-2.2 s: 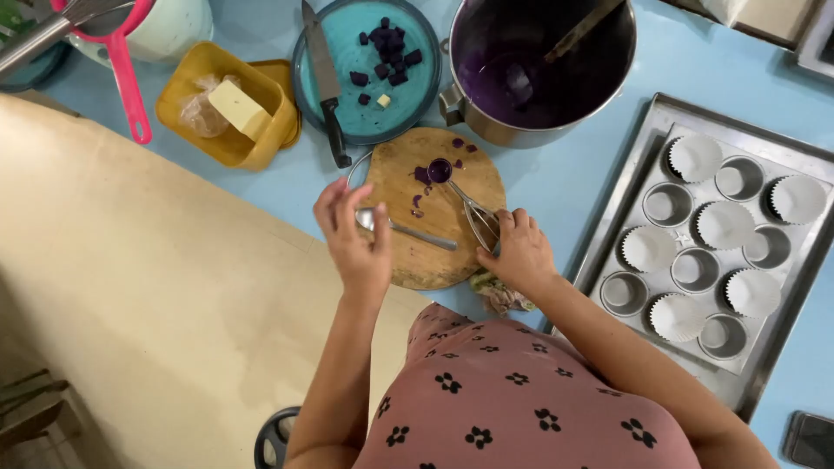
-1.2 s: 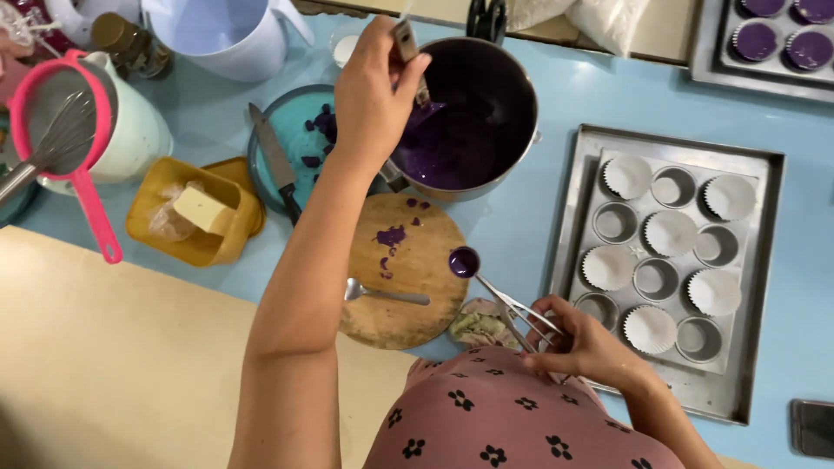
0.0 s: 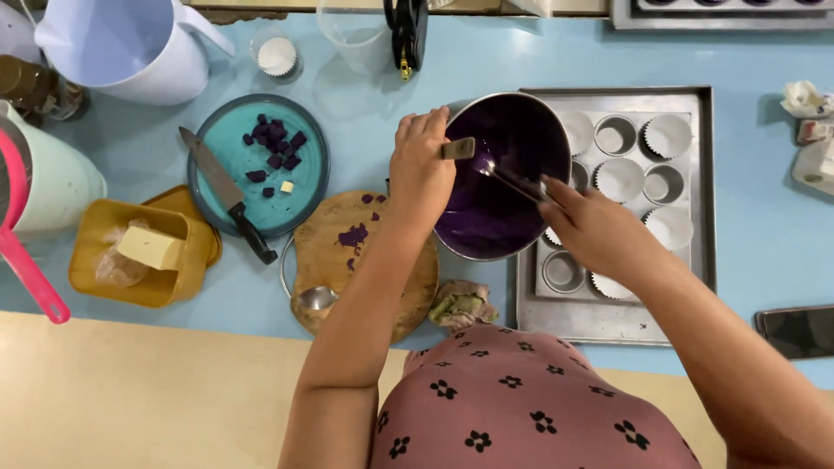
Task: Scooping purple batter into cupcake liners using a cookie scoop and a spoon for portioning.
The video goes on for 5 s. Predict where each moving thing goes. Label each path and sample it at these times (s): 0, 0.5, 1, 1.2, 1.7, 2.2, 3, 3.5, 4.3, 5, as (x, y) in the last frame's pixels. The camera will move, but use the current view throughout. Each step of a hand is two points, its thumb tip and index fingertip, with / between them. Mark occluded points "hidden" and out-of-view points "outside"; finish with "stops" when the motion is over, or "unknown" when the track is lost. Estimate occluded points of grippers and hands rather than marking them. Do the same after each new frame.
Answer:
metal cookie scoop: (524, 188) (514, 203) (522, 208) (536, 212) (562, 217) (625, 181) (606, 163) (607, 161) (607, 173) (628, 169)
steel mixing bowl of purple batter: (495, 176) (509, 187) (498, 176) (500, 176) (498, 160) (493, 143) (493, 144) stops
wooden-handled spatula: (450, 152) (478, 162) (446, 141) (446, 142) (446, 110) (448, 80) (423, 102) (421, 106) (420, 111) (428, 110)
left hand: (442, 136)/(446, 109) (463, 143)/(472, 123) (440, 135)/(443, 113) (442, 133)/(442, 113) (436, 122)/(438, 114) (432, 107)/(436, 104) (420, 124)/(418, 113) stops
right hand: (543, 207)/(545, 183) (515, 188)/(514, 205) (554, 203)/(536, 226) (573, 213)/(549, 233) (602, 214)/(562, 233) (668, 188)/(616, 217) (612, 177)/(630, 191) (614, 176)/(634, 196) (631, 176)/(602, 208) (654, 178)/(620, 203)

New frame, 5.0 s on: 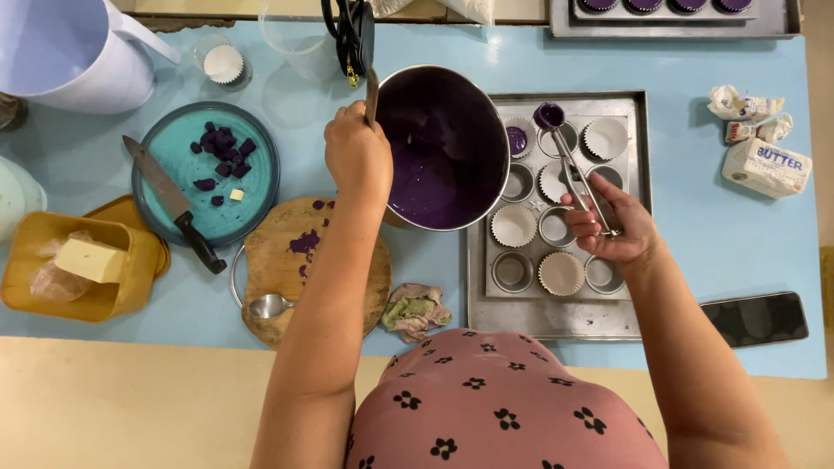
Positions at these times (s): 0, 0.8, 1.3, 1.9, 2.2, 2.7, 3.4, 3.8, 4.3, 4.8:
metal cookie scoop: (571, 165) (515, 192) (479, 196) (489, 193) (513, 195) (521, 194) (529, 187) (538, 179) (584, 151) (553, 170)
steel mixing bowl of purple batter: (434, 149) (446, 157) (463, 172) (450, 160) (444, 153) (441, 146) (436, 141) (437, 136) (430, 135) (419, 140)
wooden-handled spatula: (371, 111) (390, 123) (429, 146) (399, 122) (385, 109) (378, 101) (372, 90) (377, 76) (353, 90) (335, 113)
left hand: (366, 127)/(365, 114) (383, 134)/(378, 115) (408, 139)/(413, 117) (388, 124)/(388, 111) (381, 125)/(380, 110) (376, 123)/(375, 111) (368, 109)/(376, 111) (367, 108)/(383, 106) (358, 110)/(366, 111) (344, 124)/(339, 112)
right hand: (595, 174)/(564, 199) (534, 194)/(533, 226) (467, 188)/(486, 214) (509, 182)/(508, 220) (540, 187)/(524, 229) (551, 189)/(529, 228) (555, 186)/(530, 229) (567, 178)/(540, 222) (612, 151)/(579, 194) (578, 168)/(555, 198)

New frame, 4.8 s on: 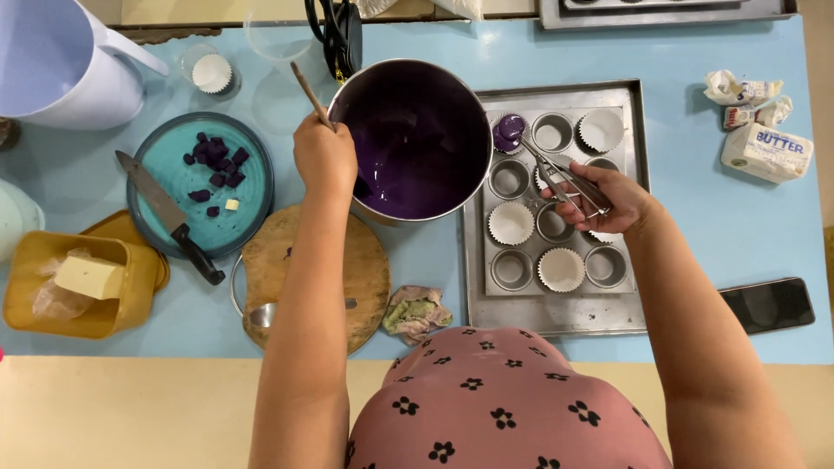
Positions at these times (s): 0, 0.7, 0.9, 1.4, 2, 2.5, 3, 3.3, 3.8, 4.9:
metal cookie scoop: (547, 164) (576, 153) (619, 152) (633, 156) (635, 153) (635, 160) (633, 168) (631, 169) stops
right hand: (573, 161)/(551, 192) (600, 156)/(576, 185) (649, 153)/(616, 185) (643, 163)/(641, 189) (640, 168)/(656, 194) (647, 167)/(630, 199) (652, 180)/(618, 191) (647, 185)/(619, 190) (644, 185)/(616, 193) (648, 182)/(615, 196)

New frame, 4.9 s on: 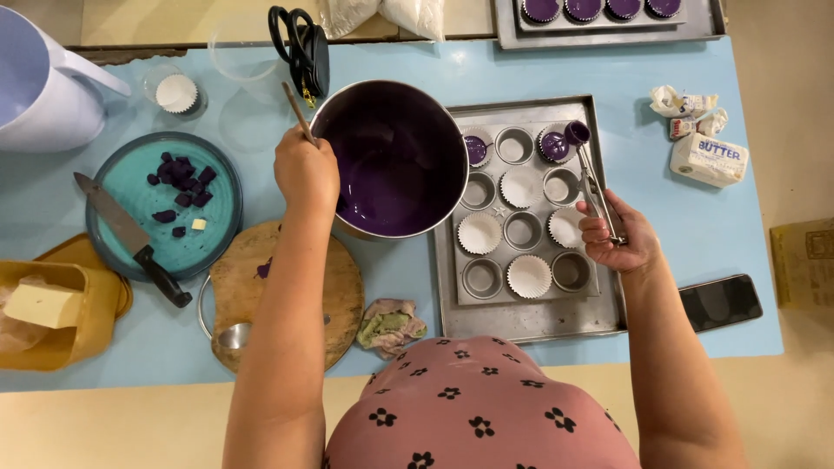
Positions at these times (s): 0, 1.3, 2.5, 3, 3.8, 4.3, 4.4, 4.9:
metal cookie scoop: (590, 182) (424, 210) (431, 178) (439, 213) (430, 203) (434, 198) stops
steel mixing bowl of purple batter: (387, 160) (416, 189) (418, 187) (416, 187) (367, 180) (355, 171) stops
wooden-handled spatula: (308, 132) (385, 152) (394, 145) (387, 146) (282, 158) (266, 170) stops
left hand: (315, 149)/(312, 138) (354, 151)/(369, 144) (368, 148)/(371, 133) (354, 154)/(368, 145) (322, 134)/(282, 128) (275, 157)/(251, 175) (283, 203)/(266, 234) (404, 138)/(403, 190)
right hand: (609, 191)/(580, 205) (413, 213)/(441, 226) (429, 184)/(457, 205) (433, 199)/(439, 235) (456, 189)/(457, 227) (459, 182)/(449, 227) (460, 185)/(449, 228) (459, 187)/(447, 238)

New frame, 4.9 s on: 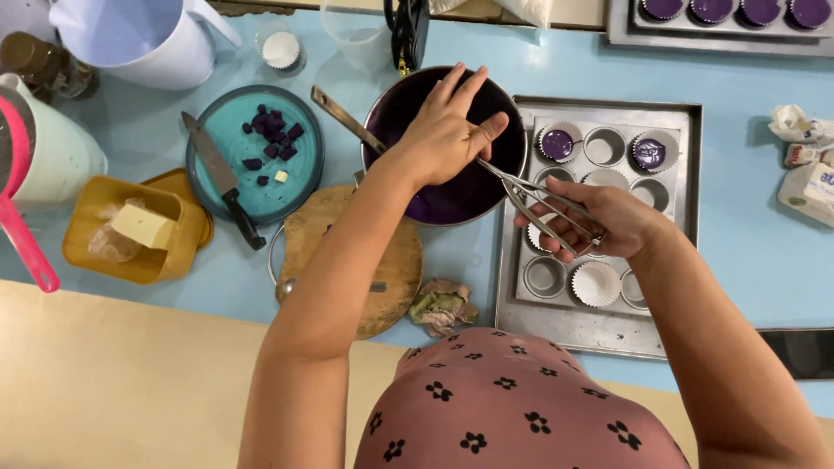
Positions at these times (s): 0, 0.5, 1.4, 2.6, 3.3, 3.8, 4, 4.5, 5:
metal cookie scoop: (513, 184) (513, 175) (510, 157) (629, 221) (637, 217) (637, 221) (641, 231) (637, 237) (621, 202)
left hand: (508, 117)/(487, 171) (451, 74)/(447, 86) (451, 136)/(450, 139) (455, 149)/(438, 148) (456, 149)/(439, 147) (455, 148)/(438, 147) (456, 148)/(438, 148) (437, 145)/(430, 144) (425, 149)/(405, 108)
right hand: (545, 178)/(520, 228) (545, 175)/(520, 214) (544, 161)/(504, 195) (641, 243)/(651, 255) (645, 242)/(657, 257) (650, 240)/(643, 263) (667, 241)/(620, 265) (659, 253)/(622, 263) (665, 212)/(612, 253)

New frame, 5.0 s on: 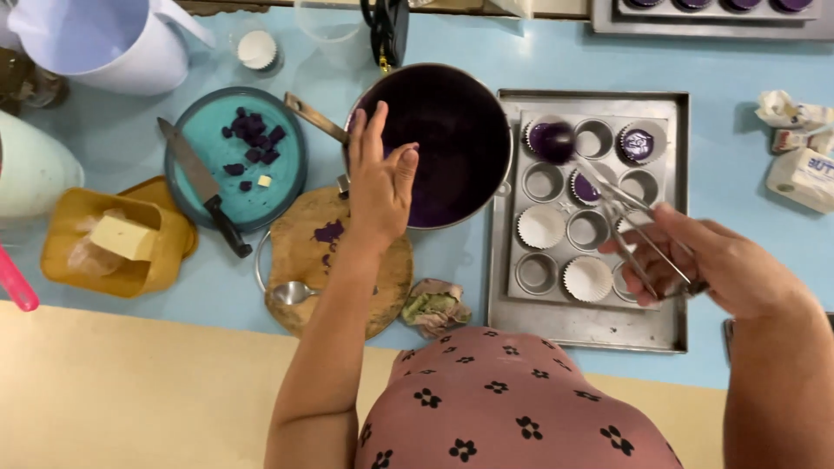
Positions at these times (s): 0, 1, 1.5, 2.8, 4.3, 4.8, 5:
metal cookie scoop: (612, 198) (503, 183) (454, 176) (499, 156) (672, 268) stops
left hand: (410, 152)/(388, 108) (400, 148)/(400, 132) (369, 147)/(389, 119) (380, 98)/(409, 120) (420, 151)/(414, 145) stops
right hand: (657, 207)/(604, 249) (437, 166)/(460, 179) (442, 162)/(470, 195) (527, 147)/(515, 193) (678, 299)/(674, 303) (683, 299)/(686, 312) (683, 299)/(686, 313)

